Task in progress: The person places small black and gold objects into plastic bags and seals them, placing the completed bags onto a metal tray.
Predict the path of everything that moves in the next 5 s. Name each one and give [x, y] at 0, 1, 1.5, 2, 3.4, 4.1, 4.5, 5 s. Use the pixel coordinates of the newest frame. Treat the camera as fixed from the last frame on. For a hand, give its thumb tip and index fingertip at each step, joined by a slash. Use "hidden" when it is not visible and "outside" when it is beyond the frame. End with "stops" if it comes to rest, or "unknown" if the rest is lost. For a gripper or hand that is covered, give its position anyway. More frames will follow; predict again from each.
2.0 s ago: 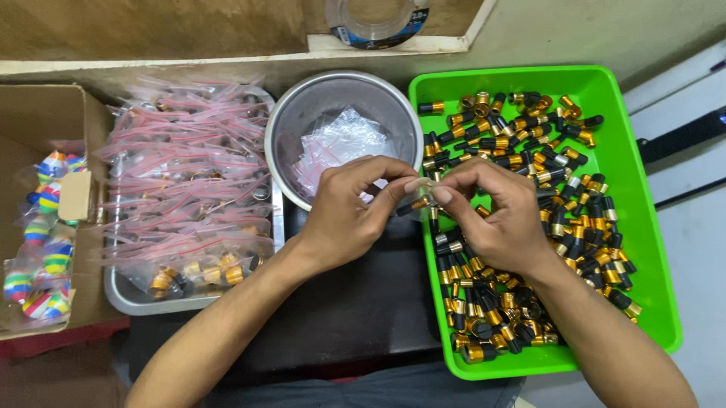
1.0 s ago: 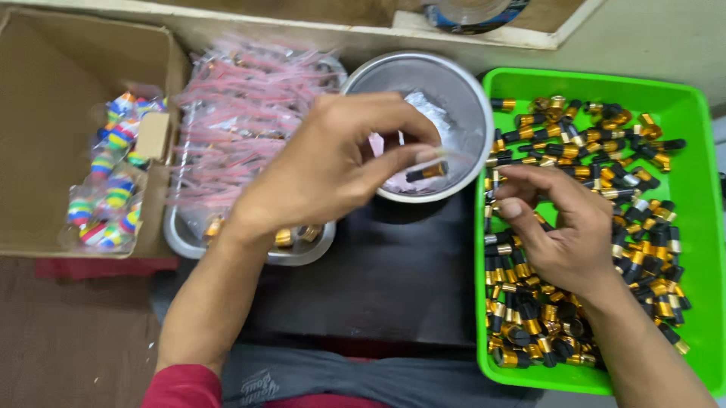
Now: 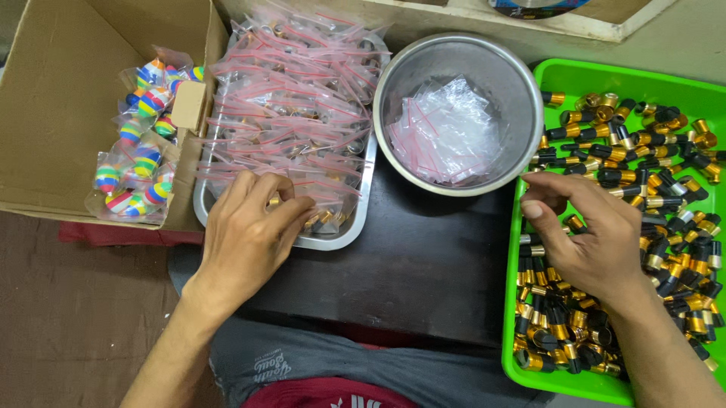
small clear zip bag: hidden hidden [474, 146] [542, 186] [517, 198] [525, 202] [521, 209] [515, 208]
left hand: [316, 212]/[308, 207] [446, 167]/[469, 138] [495, 135]/[489, 134] [538, 194]/[548, 174] [510, 195]/[523, 194] [512, 192]/[526, 189] [518, 203]/[538, 193] [526, 229]/[538, 190]
right hand: [529, 207]/[527, 185] [535, 209]/[536, 186] [541, 205]/[548, 170] [556, 188]/[557, 182] [543, 201]/[555, 187] [541, 210]/[534, 214] [549, 220]/[537, 214] [534, 232]/[516, 214]

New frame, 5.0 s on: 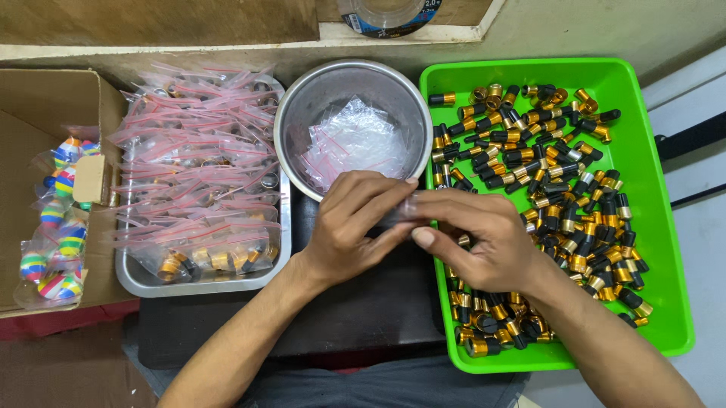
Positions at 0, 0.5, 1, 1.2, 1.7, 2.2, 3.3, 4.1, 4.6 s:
small clear zip bag: [403, 211] [393, 194] [384, 186] [384, 186] [389, 187] [397, 189] [402, 200] [408, 203] [408, 203]
black and gold cap: hidden hidden hidden hidden [480, 172] [467, 154] [401, 203] [407, 211] [404, 211]
left hand: [420, 227]/[418, 190] [407, 206]/[401, 174] [399, 194]/[384, 164] [398, 193]/[383, 165] [406, 198]/[392, 165] [410, 206]/[394, 166] [415, 219]/[405, 179] [403, 209]/[406, 202] [400, 205]/[403, 203]
right hand: [420, 229]/[402, 216] [473, 174]/[455, 157] [511, 170]/[498, 159] [502, 177]/[494, 162] [481, 190]/[485, 181] [479, 164]/[470, 148] [410, 217]/[410, 206] [425, 211]/[430, 195] [425, 206]/[428, 207]

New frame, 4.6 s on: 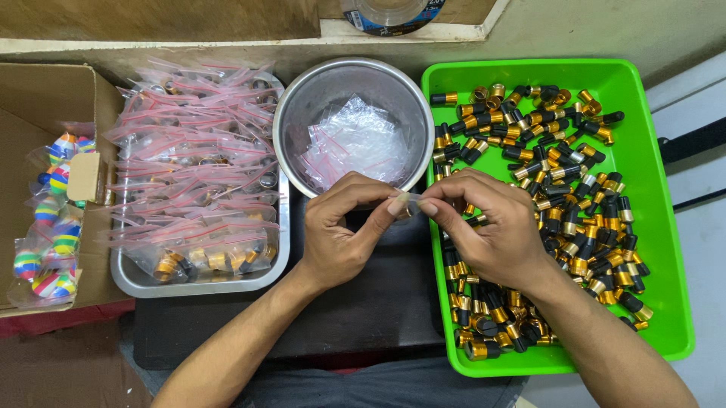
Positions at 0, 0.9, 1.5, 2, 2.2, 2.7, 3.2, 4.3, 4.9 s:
small clear zip bag: [408, 204] [407, 215] [410, 209] [413, 230] [324, 263] [195, 271] [184, 265] hidden hidden
black and gold cap: [404, 212] [405, 224] [407, 216] [406, 238] [338, 250] [198, 274] [185, 267] hidden hidden
left hand: [400, 206]/[403, 204] [397, 209]/[410, 208] [407, 211]/[412, 209] [408, 238]/[411, 230] [324, 269]/[326, 261] [179, 276]/[190, 268] [178, 274]/[181, 259] [296, 181]/[300, 189] [352, 158]/[333, 117]
right hand: [425, 208]/[428, 208] [414, 211]/[411, 213] [421, 207]/[418, 205] [483, 208]/[464, 159] [479, 210]/[462, 164] [467, 205]/[453, 162] [456, 197]/[446, 159] [342, 161]/[353, 144] [381, 160]/[371, 151]

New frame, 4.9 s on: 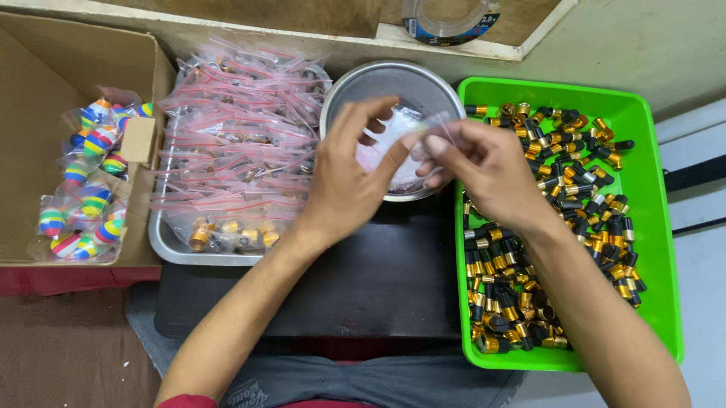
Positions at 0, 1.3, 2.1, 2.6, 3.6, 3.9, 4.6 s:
small clear zip bag: [432, 136] [441, 197] [436, 190] [436, 187] [428, 198] [426, 189] [425, 188]
left hand: [411, 145]/[397, 106] [428, 197]/[430, 204] [422, 191]/[427, 199] [420, 188]/[424, 192] [437, 216]/[438, 185] [433, 209]/[430, 179] [431, 207]/[426, 173]
right hand: [428, 152]/[417, 144] [459, 186]/[455, 201] [455, 190]/[456, 183] [449, 197]/[452, 186] [463, 219]/[428, 201] [546, 151]/[521, 147] [510, 170]/[517, 166]

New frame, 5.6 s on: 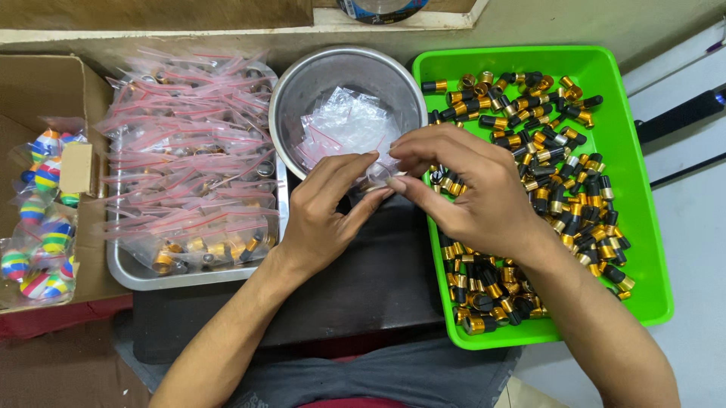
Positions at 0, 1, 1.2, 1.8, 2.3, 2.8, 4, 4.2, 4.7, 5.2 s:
small clear zip bag: [380, 173] [392, 197] [394, 198] [395, 196] [398, 198] [396, 209] [374, 219] [271, 251] [133, 268] [161, 260]
black and gold cap: [386, 177] [390, 208] [391, 208] [394, 203] [397, 205] [401, 214] [370, 224] [279, 250] [143, 263] [172, 254]
left hand: [386, 196]/[376, 162] [390, 201]/[389, 186] [382, 195]/[384, 192] [389, 198]/[389, 196] [394, 201]/[397, 198] [393, 202]/[397, 200] [362, 229]/[373, 215] [269, 257]/[279, 244] [105, 280]/[121, 272] [146, 277]/[157, 260]
right hand: [393, 185]/[392, 163] [408, 207]/[401, 193] [410, 205]/[409, 177] [411, 201]/[414, 177] [407, 201]/[408, 192] [406, 202]/[412, 204] [409, 216]/[412, 214] [407, 222]/[405, 211] [407, 209]/[402, 203] [406, 209]/[401, 204]

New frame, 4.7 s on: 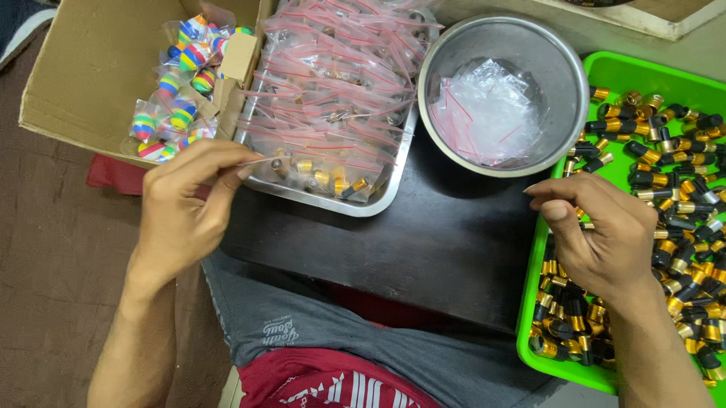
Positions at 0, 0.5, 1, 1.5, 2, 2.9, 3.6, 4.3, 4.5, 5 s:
small clear zip bag: [268, 165] [280, 168] [293, 170] [298, 171] hidden hidden hidden hidden hidden hidden
black and gold cap: [277, 164] [290, 167] [295, 165] [301, 167] hidden hidden hidden hidden hidden hidden
small clear zip bag: hidden hidden hidden hidden hidden [555, 140] [554, 181] [558, 180] stops
left hand: [244, 166]/[259, 165] [263, 179]/[278, 167] [307, 197]/[300, 186] [317, 203]/[305, 177] [399, 181]/[387, 168] [546, 149]/[567, 114] [551, 181]/[555, 185] [557, 178]/[567, 181] [550, 170]/[558, 176] [560, 174]/[568, 182]
right hand: [551, 206]/[534, 200] [549, 206]/[530, 200] [548, 204]/[530, 198] [541, 201]/[531, 197] [507, 140]/[522, 119] [574, 144]/[573, 122] [580, 176]/[557, 192] [578, 186]/[589, 180] [581, 186]/[582, 190] [573, 191]/[578, 188]

